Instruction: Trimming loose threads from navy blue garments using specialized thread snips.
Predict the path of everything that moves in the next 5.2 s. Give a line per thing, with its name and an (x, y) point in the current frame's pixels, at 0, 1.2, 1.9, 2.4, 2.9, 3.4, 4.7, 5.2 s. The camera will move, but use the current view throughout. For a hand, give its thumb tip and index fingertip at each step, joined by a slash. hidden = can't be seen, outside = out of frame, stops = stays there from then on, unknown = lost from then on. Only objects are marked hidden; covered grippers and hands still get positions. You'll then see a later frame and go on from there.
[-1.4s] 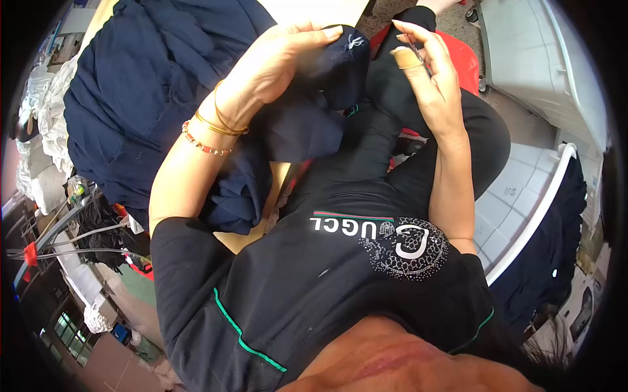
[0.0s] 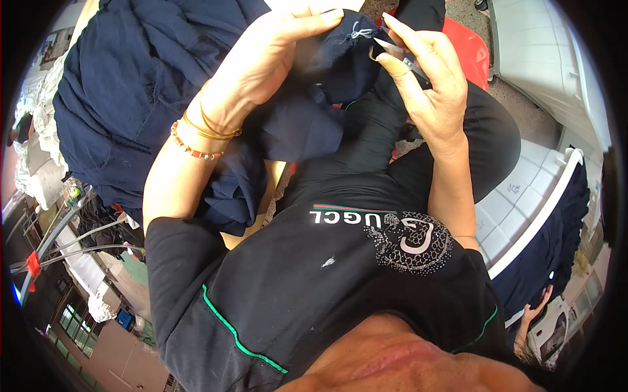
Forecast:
metal thread snips: (400, 55) (431, 40) (368, 25) (387, 19) outside (325, 2) (372, 19) (313, 41)
navy blue shirt: (309, 98) (301, 87) (292, 91) (292, 87) (292, 81) (278, 86) (213, 73) hidden
left hand: (314, 16)/(328, 9) (308, 14)/(331, 11) (305, 10)/(329, 1) (298, 6)/outside outside (274, 1)/outside unknown
right hand: (379, 60)/(385, 21) (393, 34)/(402, 24) (346, 34)/(345, 5) (341, 24)/(344, 8) outside (311, 16)/outside (345, 17)/outside (309, 41)/(309, 30)

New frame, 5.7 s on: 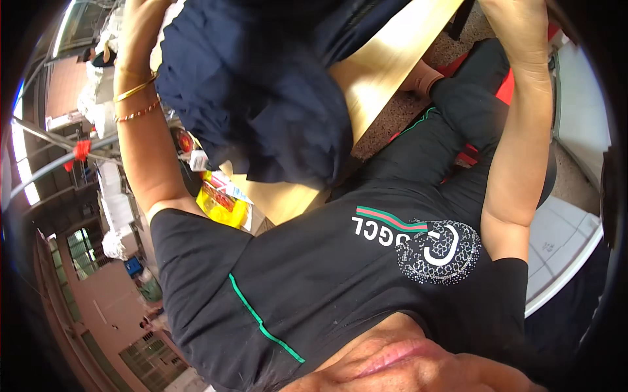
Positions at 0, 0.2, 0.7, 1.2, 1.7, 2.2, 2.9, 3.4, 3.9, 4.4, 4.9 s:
metal thread snips: (439, 44) (455, 40) (374, 93) (456, 67) (466, 61) (328, 122) (455, 43) (486, 23) (567, 75) (392, 63) (554, 113)
navy blue shirt: (285, 69) (298, 84) (310, 97) (306, 45) (351, 119) (294, 106) (287, 104) (319, 81) (283, 102) (325, 111) (351, 97)
left hand: outside (216, 37)/(228, 30) (288, 77)/(287, 69) (384, 114)/(410, 105) (400, 57)/(411, 24) (204, 110)/(209, 91) (225, 146)/(226, 137) (259, 37)/(265, 20) (233, 110)/(240, 86) (267, 53)/(266, 42) outside
right hand: outside (453, 42)/(457, 35) (350, 98)/(356, 92) (436, 66)/(435, 64) (442, 58)/(439, 50) (306, 139)/(296, 106) (424, 46)/(418, 30) (464, 24)/(449, 10) (526, 100)/(524, 71) (357, 82)/(373, 62) (512, 81)/(518, 75)

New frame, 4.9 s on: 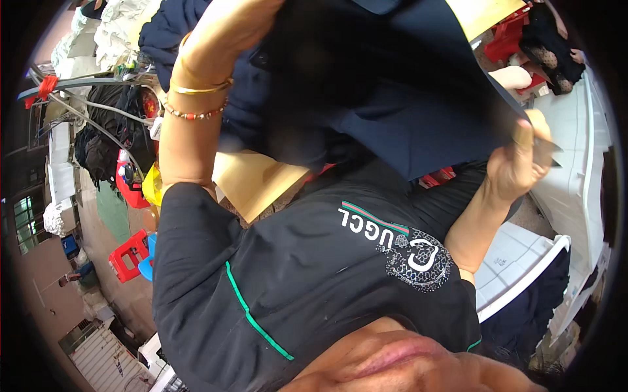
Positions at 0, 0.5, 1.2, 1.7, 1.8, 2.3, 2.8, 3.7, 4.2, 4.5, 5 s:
metal thread snips: (545, 152) (483, 119) (457, 47) (415, 47) (414, 47) (430, 51) (493, 38) (459, 80) (415, 68) (410, 65) (408, 60)
navy blue shirt: (378, 93) (358, 92) (367, 74) (365, 86) (364, 83) (366, 88) (389, 87) (386, 103) (381, 112) stops
left hand: outside (373, 39)/(394, 24) (369, 22)/(384, 24) (387, 25)/(399, 28) (389, 25)/(402, 31) (388, 34)/(401, 38) (379, 28)/outside (389, 68)/(388, 47) (380, 61)/(382, 53) stops
right hand: (515, 120)/(522, 117) (458, 105)/(471, 93) (432, 28)/(438, 26) (408, 54)/(406, 25) (407, 55)/(404, 26) (404, 51)/(406, 27) (476, 35)/(471, 28) (443, 78)/(448, 56) (409, 72)/(412, 52) (408, 71)/(409, 52) (409, 64)/(411, 52)

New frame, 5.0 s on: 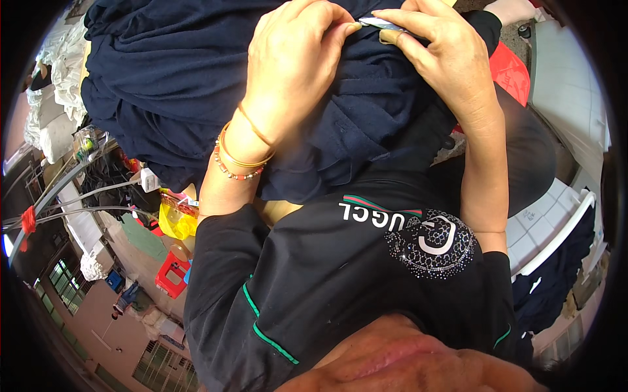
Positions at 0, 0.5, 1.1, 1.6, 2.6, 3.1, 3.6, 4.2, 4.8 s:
metal thread snips: (387, 25) (428, 22) (374, 1) outside outside (465, 14) (474, 14) (475, 23) (397, 68)
navy blue shirt: (365, 103) (349, 85) (329, 80) (337, 83) (303, 90) (311, 42) hidden hidden hidden
left hand: (351, 33)/(343, 24) outside outside (296, 23)/(309, 1) (278, 12)/outside (234, 42)/(250, 23) unknown
right hand: (389, 32)/(387, 13) (411, 31)/outside (367, 15)/outside outside (333, 3)/outside (437, 9)/outside (466, 15)/(478, 4) (456, 21)/outside (361, 77)/(372, 36)

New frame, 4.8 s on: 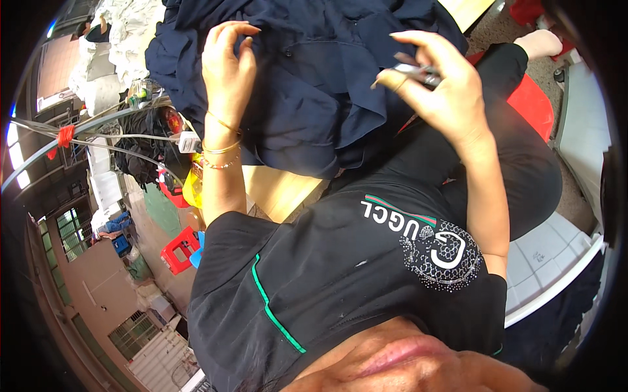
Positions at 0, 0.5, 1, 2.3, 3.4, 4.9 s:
metal thread snips: (416, 73) (462, 70) (558, 83) (442, 26) outside outside
navy blue shirt: (319, 88) (339, 89) (396, 69) (358, 90) (328, 78) (317, 57)
left hand: (251, 40)/(256, 29) (288, 36)/(304, 23) (359, 65)/(372, 56) (363, 22)/(364, 13) (329, 1)/(344, 4) (312, 12)/(316, 3)
right hand: (386, 77)/(397, 44) (432, 76)/(425, 66) (534, 59)/(523, 47) (408, 28)/(411, 15) (357, 8)/outside outside

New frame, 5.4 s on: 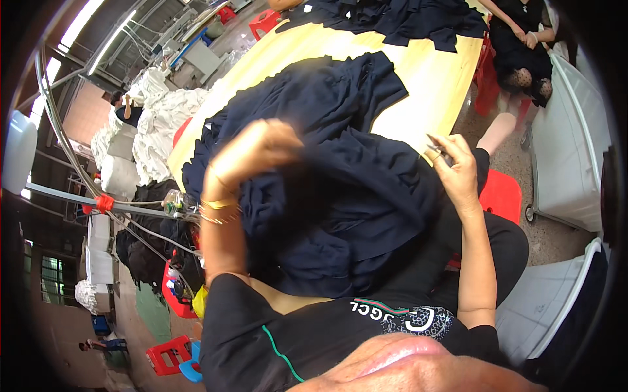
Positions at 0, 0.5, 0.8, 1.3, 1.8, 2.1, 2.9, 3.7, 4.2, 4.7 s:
metal thread snips: (441, 153) (468, 143) (451, 157) (427, 174) (478, 193) (469, 195) (410, 207) stops
navy blue shirt: (339, 186) (282, 114) hidden hidden hidden hidden hidden hidden hidden hidden
navy blue shirt: hidden (343, 209) (343, 209) (344, 220) (388, 217) (394, 232) (379, 241) stops
left hand: (291, 157)/(297, 149) outside (339, 133)/(341, 130) (315, 192)/(307, 185) (355, 176)/(369, 164) (378, 193)/(395, 183) (380, 196)/(393, 189) stops
right hand: (428, 152)/(432, 136) (457, 145)/(462, 128) (432, 156)/(436, 140) (408, 175)/(404, 169) (480, 182)/(465, 169) (454, 206)/(444, 199) (407, 218)/(401, 196) stops

